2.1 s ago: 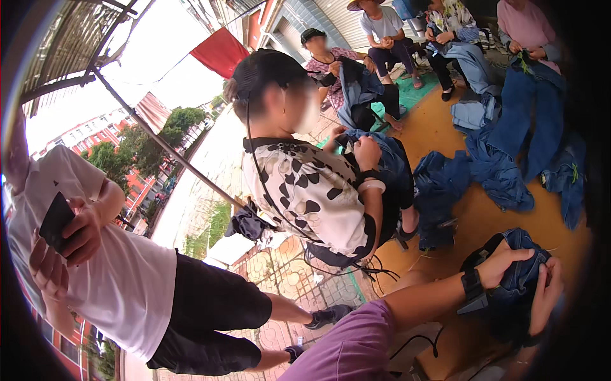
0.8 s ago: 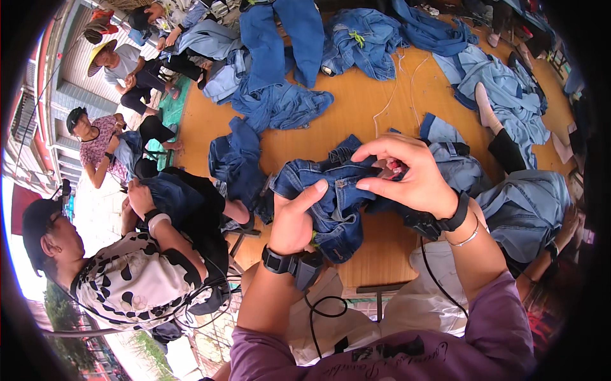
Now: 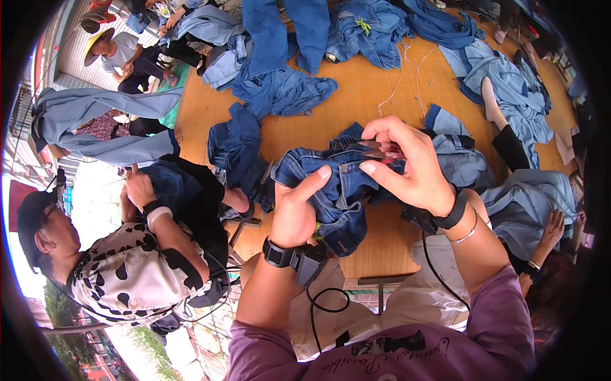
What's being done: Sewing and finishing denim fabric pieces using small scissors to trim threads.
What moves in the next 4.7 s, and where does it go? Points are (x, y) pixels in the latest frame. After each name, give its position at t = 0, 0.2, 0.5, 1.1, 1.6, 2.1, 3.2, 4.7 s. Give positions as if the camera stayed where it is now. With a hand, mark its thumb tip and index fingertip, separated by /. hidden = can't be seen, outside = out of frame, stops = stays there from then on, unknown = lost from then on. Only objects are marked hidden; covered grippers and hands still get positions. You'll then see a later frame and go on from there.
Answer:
small thread snips: (380, 150) (368, 159) (364, 165) (362, 167) (360, 169) (359, 168) (377, 163) (386, 173)
left hand: (328, 169)/(324, 163) (326, 169)/(322, 162) (326, 169)/(321, 163) (329, 169)/(324, 164) (332, 170)/(325, 170) (331, 169)/(324, 169) (334, 174)/(326, 168) (351, 184)/(340, 171)
right hand: (366, 159)/(371, 142) (365, 169)/(368, 147) (365, 175)/(368, 153) (363, 177)/(362, 155) (361, 177)/(364, 163) (361, 174)/(365, 164) (370, 170)/(379, 161) (379, 185)/(388, 175)

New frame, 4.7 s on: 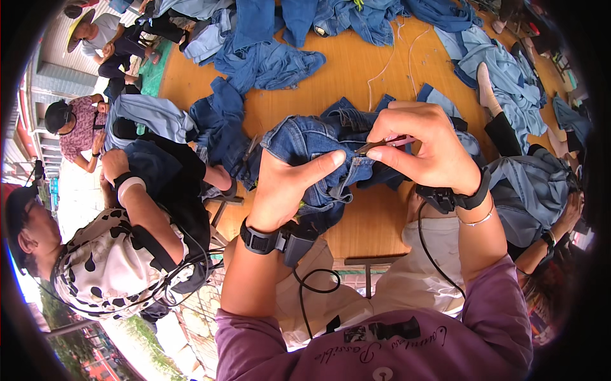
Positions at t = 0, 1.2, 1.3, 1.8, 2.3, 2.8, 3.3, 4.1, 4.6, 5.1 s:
dark blue denim jeans: (325, 160) (336, 167) (337, 167) (335, 172) (334, 155) (331, 162) (337, 163) (328, 164) (328, 165) (334, 163)
small thread snips: (384, 144) (376, 171) (377, 171) (379, 144) (392, 103) (354, 142) (374, 106) (366, 144) (367, 146) (379, 136)
left hand: (343, 155)/(331, 140) (353, 176)/(350, 158) (352, 176)/(350, 157) (345, 168)/(341, 152) (318, 140)/(314, 125) (333, 137)/(328, 130) (335, 141)/(328, 132) (341, 148)/(334, 140) (342, 148)/(335, 141) (329, 143)/(325, 130)
right hand: (375, 157)/(387, 146) (386, 174)/(388, 165) (385, 175)/(387, 165) (373, 157)/(378, 147) (374, 109)/(379, 102) (356, 140)/(359, 129) (357, 122)/(360, 129) (366, 155)/(380, 143) (367, 154)/(383, 146) (371, 143)/(385, 137)

